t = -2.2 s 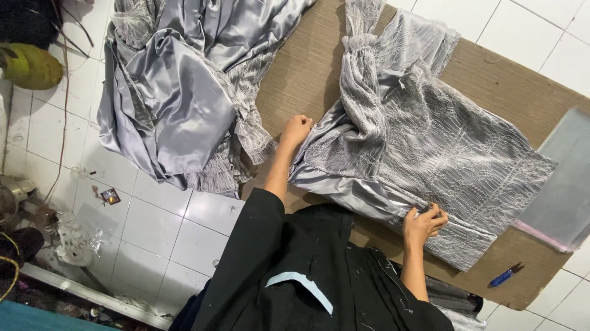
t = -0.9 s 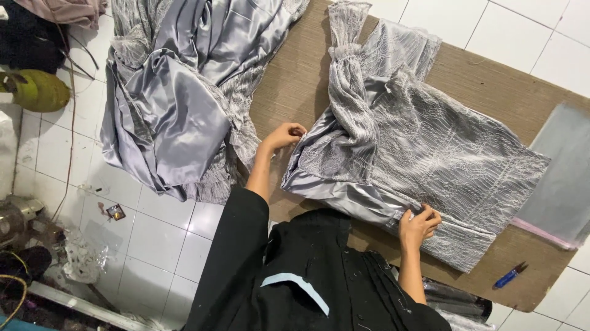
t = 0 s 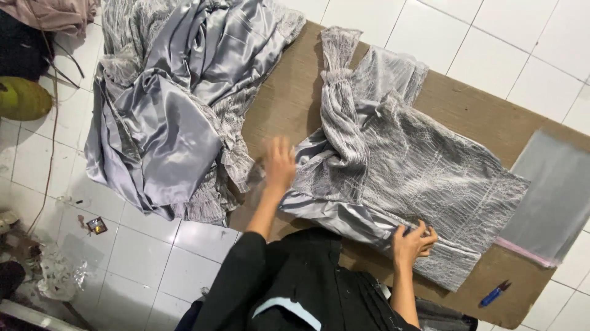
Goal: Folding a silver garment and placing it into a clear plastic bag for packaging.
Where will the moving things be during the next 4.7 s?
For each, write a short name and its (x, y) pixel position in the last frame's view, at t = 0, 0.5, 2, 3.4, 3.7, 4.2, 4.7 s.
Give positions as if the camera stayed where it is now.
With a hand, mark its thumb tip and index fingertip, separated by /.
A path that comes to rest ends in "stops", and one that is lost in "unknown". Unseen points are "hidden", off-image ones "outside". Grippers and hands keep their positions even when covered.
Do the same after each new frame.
silver lace and satin garment: (398, 175) (396, 167) (403, 188) (402, 184) (403, 183) (403, 188) (406, 186)
left hand: (296, 149)/(291, 138) (315, 185)/(306, 169) (307, 193)/(309, 191) (287, 181)/(274, 179) (275, 159)/(265, 163) (373, 67)/(364, 51) (376, 64)/(376, 58)
right hand: (401, 226)/(419, 221) (344, 94)/(348, 80) (432, 158)/(431, 154) (451, 247)/(473, 246) (481, 223)/(502, 217) (485, 185)/(499, 171) (489, 190)/(491, 175)

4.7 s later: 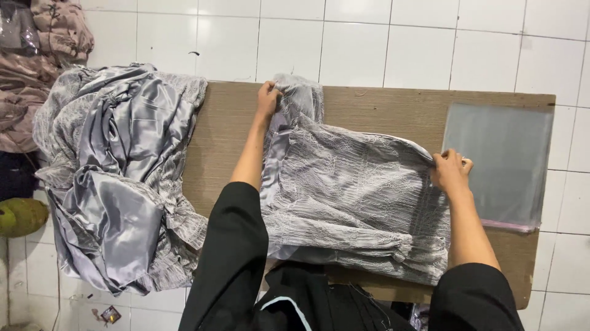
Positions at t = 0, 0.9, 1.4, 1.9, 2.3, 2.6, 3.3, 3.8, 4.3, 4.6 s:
silver lace and satin garment: (355, 193) (348, 219) (341, 227) (341, 234) (343, 231) (343, 234) (342, 233) (343, 225) stops
left hand: (284, 94)/(283, 90) (265, 196)/(272, 187) (295, 243)/(278, 218) (252, 294)/(257, 289) (253, 235)/(240, 233) (242, 235)/(235, 235) (245, 185)/(241, 191) (242, 174)/(242, 178) (239, 178)/(240, 186) (238, 174)/(238, 180)
right hand: (438, 171)/(435, 156) (450, 243)/(451, 235) (414, 259)/(428, 242) (441, 254)/(437, 248) (427, 256)/(432, 249) (431, 254)/(435, 251) (421, 223)/(439, 216) (418, 206)/(441, 196) (455, 216)/(458, 218) (460, 199)/(464, 200)

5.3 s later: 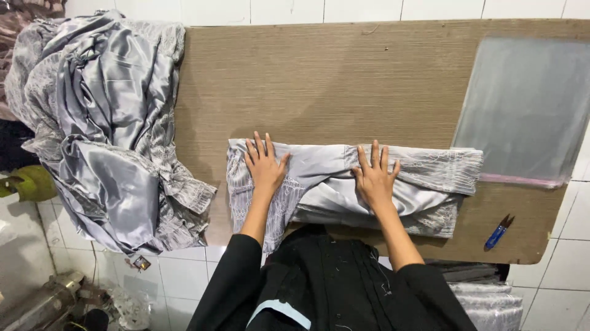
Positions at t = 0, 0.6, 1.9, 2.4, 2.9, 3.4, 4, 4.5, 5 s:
silver lace and satin garment: (346, 184) (345, 187) (321, 173) (310, 176) (313, 172) (295, 200) (318, 178) (319, 176) (324, 172)
left hand: (289, 155)/(267, 135) (266, 146)/(241, 134) (231, 123)/(207, 112) (199, 174)/(193, 166) (251, 255)/(241, 252) (223, 216)/(227, 213) (234, 141)/(234, 146) (248, 146)/(232, 135) (253, 148)/(236, 133)
right hand: (354, 168)/(359, 148) (428, 160)/(454, 149) (415, 143)/(443, 133) (370, 142)/(399, 129) (227, 167)/(218, 147) (226, 297)/(204, 275) (406, 182)/(410, 174) (356, 178)/(373, 163) (394, 178)/(414, 165)

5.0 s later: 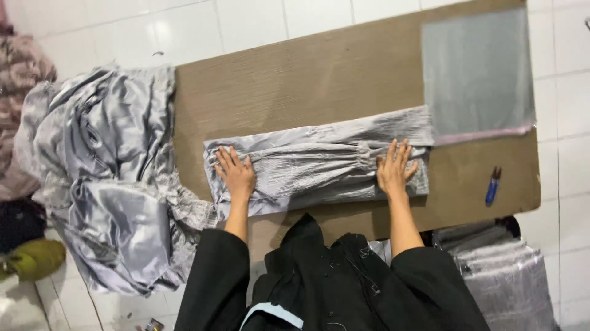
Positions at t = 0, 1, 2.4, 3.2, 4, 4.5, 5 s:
silver lace and satin garment: (318, 165) (319, 165) (309, 164) (311, 168) (309, 167) (279, 178) (255, 174)
left hand: (249, 158)/(231, 147) (418, 143)/(409, 124) (375, 143)/(367, 146) (378, 160)/(379, 142) (333, 165)/(319, 148) (326, 170)/(314, 154) (219, 232)/(220, 228)
right hand: (381, 156)/(396, 141) (416, 159)/(422, 146) (374, 172)/(380, 152) (402, 167)/(408, 151) (393, 166)/(380, 166) (328, 185)/(313, 185) (223, 185)/(224, 185)

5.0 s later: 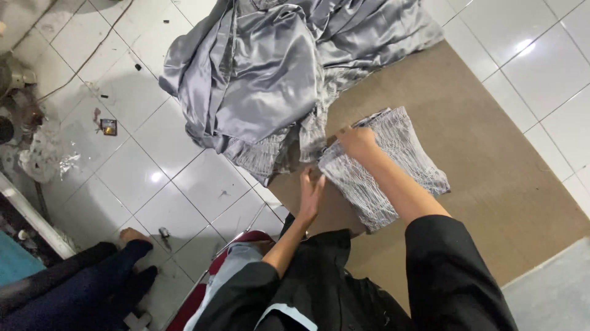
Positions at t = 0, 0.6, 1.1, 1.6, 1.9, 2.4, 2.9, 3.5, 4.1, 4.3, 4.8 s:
silver lace and satin garment: (385, 170) (374, 165) (376, 162) (372, 163) (372, 165) (374, 166) (374, 163) (376, 164) (378, 170) stops
left hand: (327, 176)/(317, 168) (324, 162)/(319, 163) (314, 156)/(310, 162) (368, 119)/(359, 112) (364, 123)/(355, 129) (377, 131)/(385, 114) (375, 132)/(385, 114) (375, 133)/(384, 115) (371, 140)/(378, 122) stops
right hand: (353, 145)/(351, 145) (390, 122)/(396, 115) (374, 108)/(385, 99) (378, 105)/(390, 102) (374, 108)/(387, 106) (400, 124)/(405, 124) (428, 173)/(430, 178) (367, 226)/(392, 219) (381, 227)/(390, 223) (434, 187)/(439, 187) (428, 180)/(436, 180)

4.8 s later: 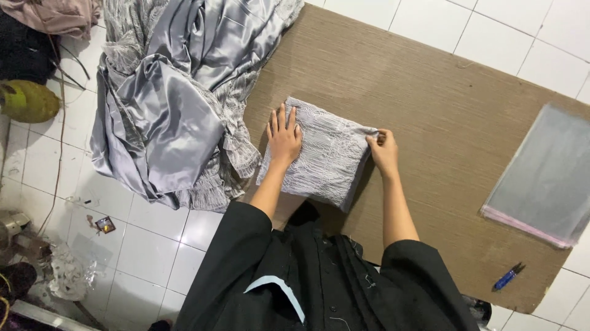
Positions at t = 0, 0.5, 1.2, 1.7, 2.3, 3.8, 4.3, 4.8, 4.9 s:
silver lace and satin garment: (318, 154) (344, 195) (342, 202) (413, 224) (480, 267) (537, 278) (521, 274) (501, 270) (498, 268)
clear plastic bag: (542, 177) (542, 177) (542, 177) (542, 177) (542, 177) (570, 186) (564, 201) (551, 215) (557, 215)
left hand: (299, 128)/(295, 108) (301, 198)/(303, 187) (328, 181)/(316, 168) (398, 221)/(402, 194) (494, 251)/(492, 240) (560, 224)/(569, 224) (553, 236)/(571, 235) (548, 270)/(561, 261) (547, 274)/(560, 266)
right hand: (371, 136)/(380, 131) (363, 233)/(376, 232) (375, 201)/(401, 195) (406, 211)/(415, 209) (486, 260)/(501, 254) (539, 255)/(546, 247) (516, 258)/(530, 247) (502, 251)/(509, 248) (496, 246)/(507, 242)

